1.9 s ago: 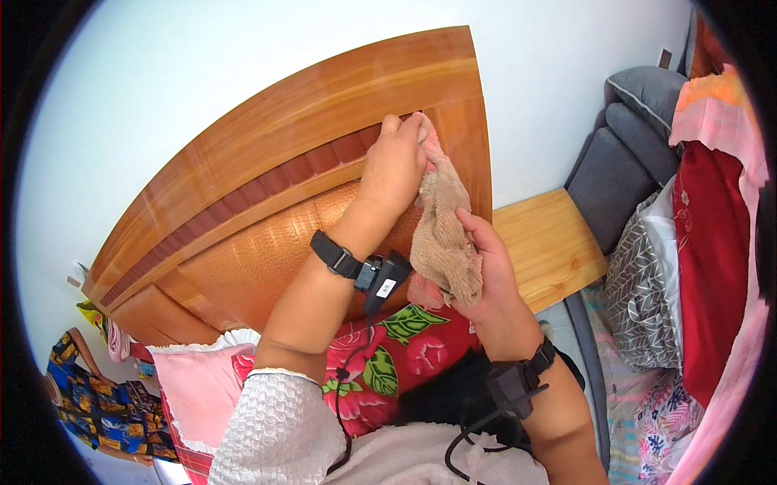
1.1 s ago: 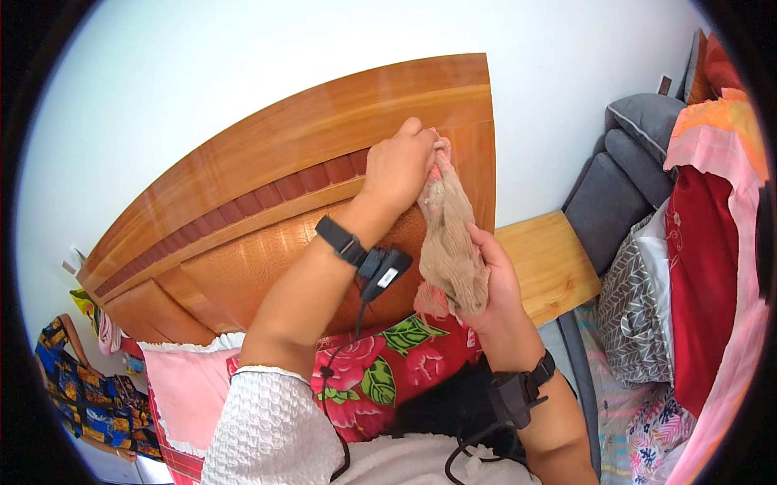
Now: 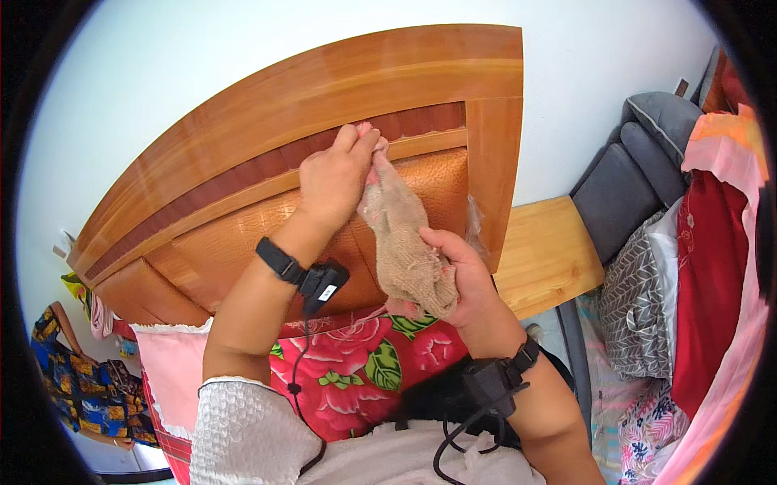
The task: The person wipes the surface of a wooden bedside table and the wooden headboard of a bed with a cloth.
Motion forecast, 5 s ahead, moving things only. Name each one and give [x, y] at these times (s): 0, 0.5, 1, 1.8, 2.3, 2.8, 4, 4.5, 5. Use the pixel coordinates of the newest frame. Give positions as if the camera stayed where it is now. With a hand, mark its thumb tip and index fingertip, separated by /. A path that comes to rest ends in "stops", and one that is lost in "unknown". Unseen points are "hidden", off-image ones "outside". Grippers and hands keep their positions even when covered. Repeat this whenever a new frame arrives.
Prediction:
beige and pink cloth: [402, 238] [479, 218] [429, 221] [489, 219] [472, 229] [401, 239] [466, 289] [463, 248] [474, 232]
left hand: [366, 158]/[372, 138] [468, 131]/[464, 115] [390, 143]/[389, 130] [468, 162]/[467, 136] [442, 162]/[446, 149] [365, 169]/[372, 149] [437, 243]/[445, 222] [446, 268]/[497, 236] [442, 230]/[491, 223]
right hand: [428, 230]/[393, 238] [504, 216]/[472, 215] [457, 203]/[417, 210] [514, 226]/[488, 222] [495, 223]/[468, 219] [419, 229]/[385, 241] [483, 284]/[472, 217] [483, 249]/[486, 230] [512, 180]/[509, 181]

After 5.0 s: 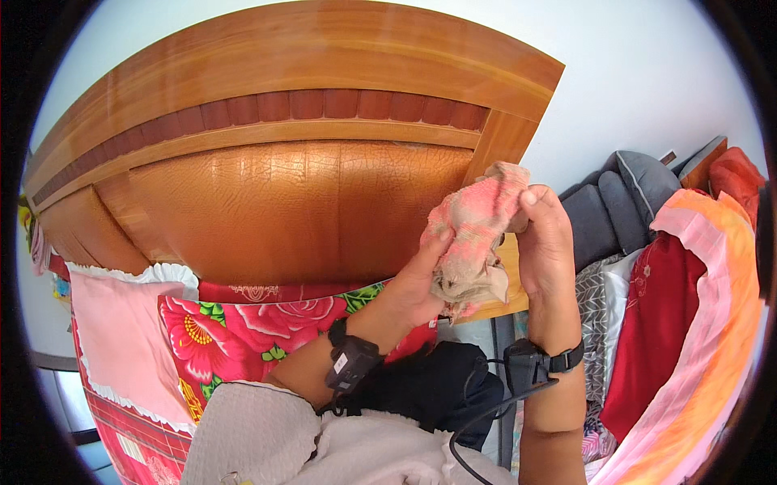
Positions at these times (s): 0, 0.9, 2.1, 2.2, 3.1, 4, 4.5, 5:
beige and pink cloth: [472, 234] [448, 183] [439, 197] [443, 199] [453, 196] [450, 191] [448, 198] [465, 199]
left hand: [444, 225]/[484, 228] [425, 184]/[474, 185] [424, 194]/[464, 197] [422, 190]/[463, 191] [433, 192]/[466, 195] [432, 187]/[463, 190] [427, 188]/[464, 189] [442, 187]/[480, 193]
right hand: [526, 197]/[520, 197] [460, 119]/[452, 105] [440, 132]/[433, 125] [440, 132]/[435, 125] [470, 130]/[471, 128] [475, 121]/[474, 112] [466, 132]/[459, 122] [486, 133]/[489, 117]

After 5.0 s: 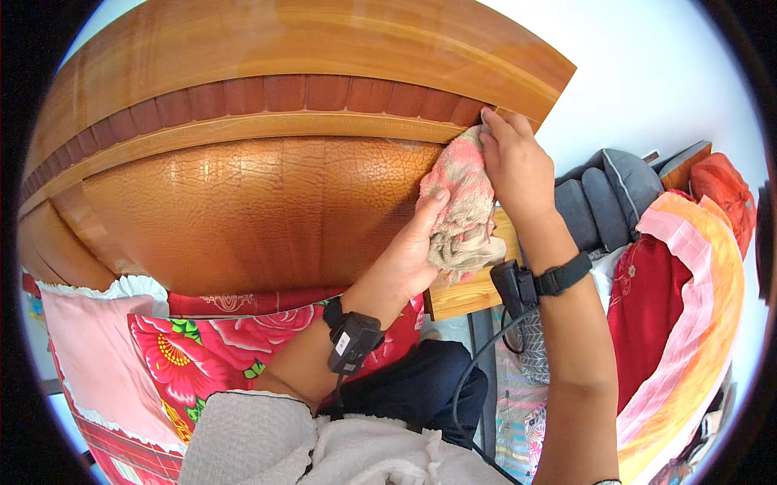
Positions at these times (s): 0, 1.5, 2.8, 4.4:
beige and pink cloth: [463, 204] [334, 202] [443, 307] [389, 267]
left hand: [439, 190]/[478, 196] [314, 238]/[354, 207] [391, 180]/[403, 157] [389, 116]/[387, 110]
right hand: [490, 132]/[493, 114] [391, 140]/[391, 98] [506, 314]/[468, 297] [430, 285]/[388, 285]

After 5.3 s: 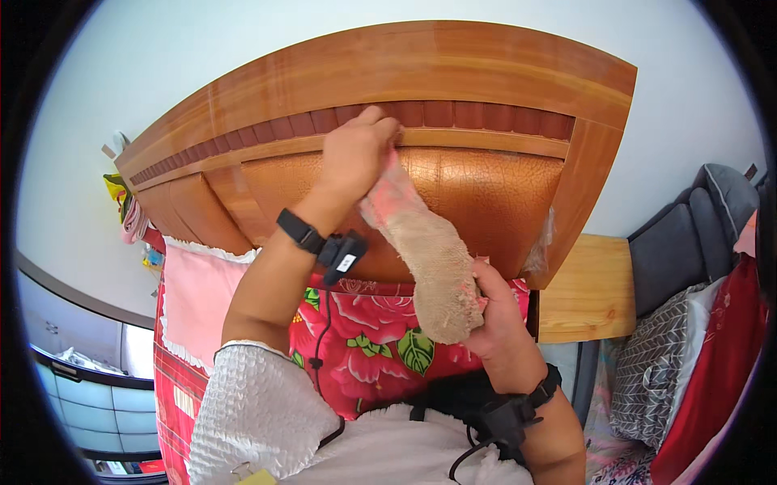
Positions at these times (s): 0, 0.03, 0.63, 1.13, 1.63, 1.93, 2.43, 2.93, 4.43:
beige and pink cloth: [425, 249] [429, 250] [483, 247] [349, 236] [355, 228] [293, 220] [292, 245] [260, 211] [300, 233]
left hand: [387, 138]/[393, 132] [394, 138]/[399, 132] [449, 137]/[455, 130] [300, 139]/[304, 136] [303, 142]/[306, 137] [251, 147]/[250, 141] [254, 199]/[251, 202] [210, 165]/[209, 163] [269, 200]/[261, 189]
right hand: [466, 259]/[433, 250] [470, 260]/[439, 251] [527, 258]/[487, 245] [375, 230]/[332, 230] [390, 228]/[352, 227] [295, 218]/[277, 227] [294, 245]/[282, 250] [257, 203]/[242, 212] [306, 223]/[288, 230]

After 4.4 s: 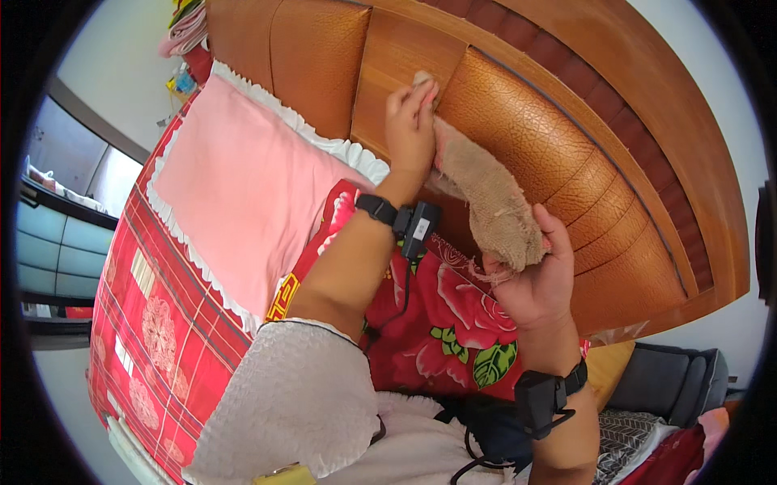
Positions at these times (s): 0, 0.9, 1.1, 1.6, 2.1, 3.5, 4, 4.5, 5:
beige and pink cloth: [482, 188] [490, 221] [519, 212] [499, 240] [601, 289] [629, 354] [630, 369] [614, 360] [590, 370]
left hand: [430, 103]/[429, 84] [419, 152]/[422, 141] [447, 122]/[436, 96] [430, 131]/[416, 113] [607, 182]/[611, 176] [664, 273]/[667, 266] [675, 302]/[680, 295] [655, 267]/[661, 257] [612, 323]/[614, 321]
right hand: [546, 208]/[509, 192] [566, 246]/[535, 230] [578, 254]/[549, 237] [561, 276]/[534, 249] [630, 324]/[624, 306] [637, 391]/[636, 371] [630, 405]/[630, 384] [625, 395]/[622, 370] [615, 401]/[615, 382]

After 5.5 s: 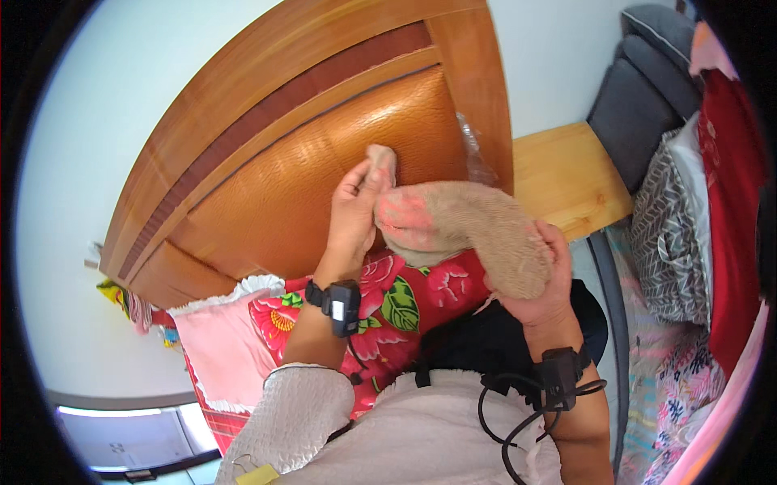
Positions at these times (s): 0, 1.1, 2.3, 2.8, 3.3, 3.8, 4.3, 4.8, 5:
beige and pink cloth: [467, 221] [600, 252] [634, 365] [614, 343] [610, 390] [571, 359] [605, 353] [641, 361] [624, 373]
red floral pillow: [382, 303] [382, 303] [382, 303] [387, 304] [325, 378] [310, 430] stops
left hand: [380, 172]/[386, 162] [600, 250]/[602, 200] [312, 357]/[304, 354] [317, 366]/[311, 368] [222, 427]/[235, 429] [230, 428]/[221, 421] [493, 392]/[493, 380] [482, 441]/[489, 434] [472, 460]/[475, 453]
right hand: [543, 224]/[506, 215] [618, 251]/[586, 232] [650, 367]/[650, 313] [635, 354]/[637, 313] [610, 404]/[618, 361] [618, 349]/[584, 342] [651, 354]/[626, 338] [677, 363]/[659, 343] [634, 387]/[642, 349]

